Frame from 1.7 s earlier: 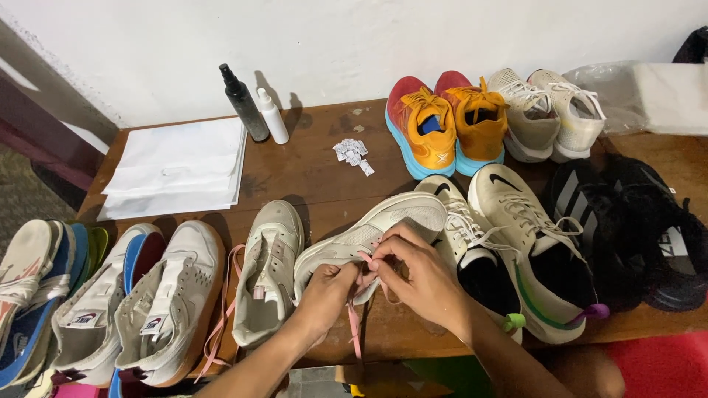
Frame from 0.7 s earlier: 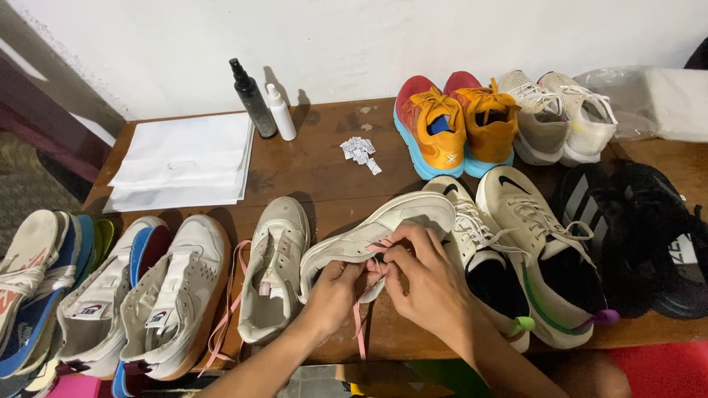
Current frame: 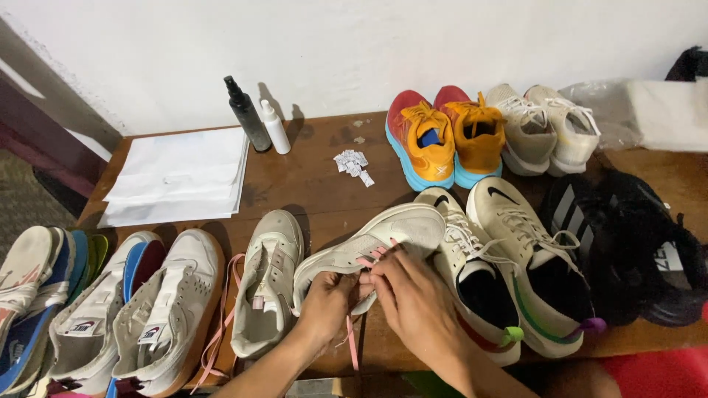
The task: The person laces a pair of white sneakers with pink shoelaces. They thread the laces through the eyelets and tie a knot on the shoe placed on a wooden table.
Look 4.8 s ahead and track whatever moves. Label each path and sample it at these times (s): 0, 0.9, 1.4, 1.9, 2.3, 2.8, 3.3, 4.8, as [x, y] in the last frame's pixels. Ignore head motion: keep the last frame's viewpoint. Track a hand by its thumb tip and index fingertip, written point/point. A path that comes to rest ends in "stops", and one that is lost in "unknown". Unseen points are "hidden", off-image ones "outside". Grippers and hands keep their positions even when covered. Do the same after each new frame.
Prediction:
left hand: [356, 272]/[376, 281] [374, 264]/[384, 280] [371, 259]/[351, 295] [363, 267]/[370, 296] [365, 258]/[381, 279] [353, 268]/[360, 274] [358, 272]/[365, 289] [358, 284]/[363, 303]
right hand: [373, 279]/[374, 278] [381, 278]/[370, 273] [388, 282]/[377, 284] [388, 275]/[381, 286] [390, 278]/[380, 286] [394, 285]/[392, 280] [399, 267]/[395, 262] [383, 257]/[380, 274]

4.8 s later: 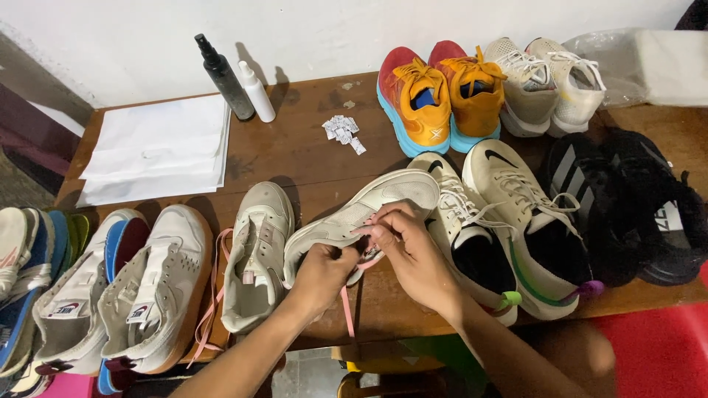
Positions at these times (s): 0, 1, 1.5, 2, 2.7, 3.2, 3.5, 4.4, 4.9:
left hand: [349, 255]/[355, 273] [347, 249]/[352, 270] [341, 236]/[357, 248] [349, 256]/[353, 279] [354, 241]/[362, 253] [343, 253]/[340, 264] [347, 234]/[364, 239] [351, 228]/[360, 240] [353, 246]/[366, 252]
right hand: [373, 227]/[370, 245] [377, 240]/[371, 241] [390, 233]/[378, 241] [388, 241]/[371, 247] [378, 234]/[375, 237] [374, 242]/[377, 245] [375, 246]/[375, 231] [390, 218]/[374, 209] [381, 230]/[372, 227]

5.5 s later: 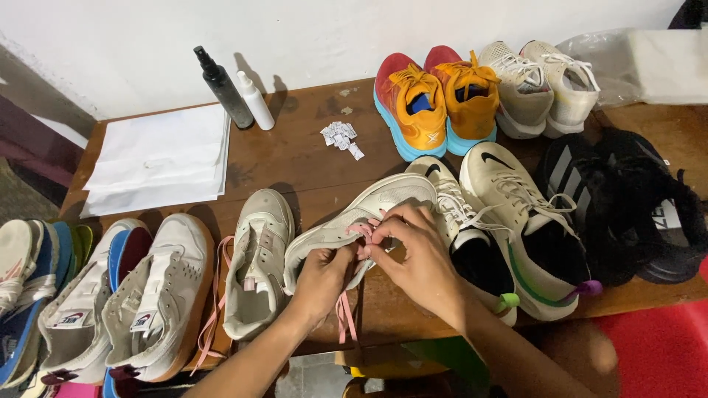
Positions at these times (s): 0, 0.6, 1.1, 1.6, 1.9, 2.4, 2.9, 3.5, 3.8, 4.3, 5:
pink shoelace: [362, 245] [358, 259] [358, 261] [353, 271] [348, 289] [346, 279] [352, 285] [356, 255] [356, 255] [355, 256] [362, 251]
left hand: [348, 252]/[358, 262] [362, 233]/[376, 247] [353, 251]/[364, 266] [352, 256]/[369, 258] [348, 252]/[345, 276] [344, 250]/[369, 238] [354, 263]/[363, 276] [346, 253]/[349, 273] [349, 247]/[377, 244] [350, 246]/[371, 240] [352, 247]/[355, 252]
right hand: [370, 250]/[374, 243] [362, 244]/[361, 240] [378, 239]/[365, 230] [355, 245]/[359, 239] [353, 250]/[344, 238] [350, 249]/[352, 236] [364, 250]/[360, 246] [397, 229]/[377, 216] [394, 231]/[371, 227] [378, 236]/[366, 234] [397, 230]/[389, 225]

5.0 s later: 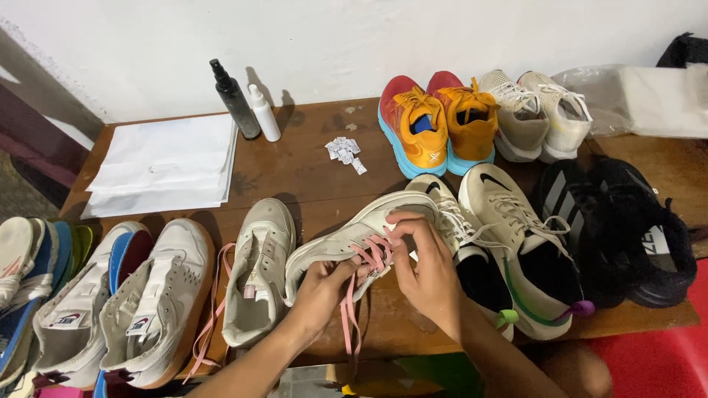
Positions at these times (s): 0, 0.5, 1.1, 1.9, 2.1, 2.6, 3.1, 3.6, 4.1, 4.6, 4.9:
left hand: [355, 258]/[357, 263] [354, 258]/[374, 254] [345, 270]/[343, 281] [348, 273]/[346, 275] [347, 264]/[350, 267] [354, 265]/[343, 279] [347, 255]/[363, 265] [374, 262]/[377, 264] [357, 253]/[370, 253] [357, 264]/[369, 252] [363, 267]/[372, 251]
right hand: [400, 243]/[392, 238] [376, 254]/[375, 253] [404, 239]/[394, 228] [385, 243]/[387, 223] [386, 245]/[385, 223] [387, 246]/[385, 223] [389, 243]/[387, 224] [392, 244]/[393, 239] [370, 261]/[363, 256] [379, 268]/[359, 256] [380, 262]/[367, 272]

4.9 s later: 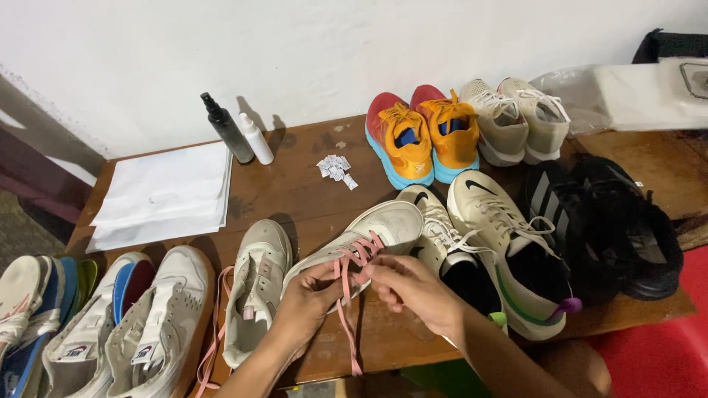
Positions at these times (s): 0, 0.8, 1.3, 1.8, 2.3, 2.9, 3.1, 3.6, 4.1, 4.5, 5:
off-white sneaker: [354, 255] [354, 253] [355, 253] [358, 254] [357, 254] [354, 251] [352, 235] [346, 211] [349, 218] [364, 223] [346, 213]
pink shoelace: [352, 263] [353, 262] [353, 263] [357, 262] [362, 259] [362, 256] [354, 244] [344, 227] [344, 238] [366, 240] [370, 235]
left hand: [354, 278]/[363, 262] [358, 280]/[360, 264] [334, 287]/[353, 266] [344, 265]/[359, 263] [332, 265]/[332, 286] [361, 281]/[363, 268] [359, 264]/[365, 252] [351, 256]/[342, 230] [345, 255]/[354, 242] [346, 254]/[348, 254] [346, 235]/[343, 218]
right hand: [370, 272]/[360, 283] [363, 273]/[362, 270] [359, 270]/[351, 269] [352, 275]/[346, 277] [373, 287]/[365, 293] [376, 285]/[371, 298] [378, 271]/[373, 279] [376, 274]/[368, 281] [387, 272]/[380, 278] [417, 277]/[409, 302] [528, 312]/[525, 348]

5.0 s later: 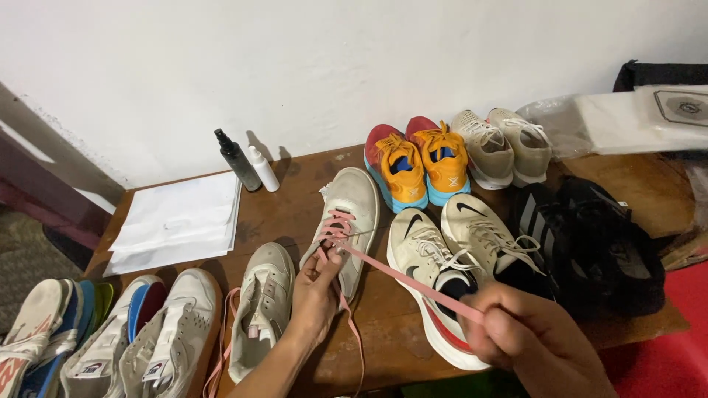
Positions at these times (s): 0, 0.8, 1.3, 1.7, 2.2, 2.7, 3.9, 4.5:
off-white sneaker: [341, 237] [306, 245] [330, 251] [327, 249] [323, 247] [323, 246] [352, 251] [362, 255]
pink shoelace: [356, 253] [324, 277] [330, 280] [322, 288] [322, 280] [316, 274] [347, 266] [360, 267]
left hand: [341, 257]/[339, 241] [292, 286]/[301, 266] [302, 286]/[316, 267] [296, 278]/[313, 263] [297, 311]/[291, 274] [296, 279]/[306, 270] [321, 276]/[350, 274] [347, 283]/[358, 279]
right hand: [490, 317]/[493, 352] [461, 279]/[450, 269] [427, 277]/[414, 282] [457, 302]/[444, 285] [409, 328]/[390, 322] [436, 364]/[376, 351] [357, 291]/[357, 289] [368, 292]/[368, 285]

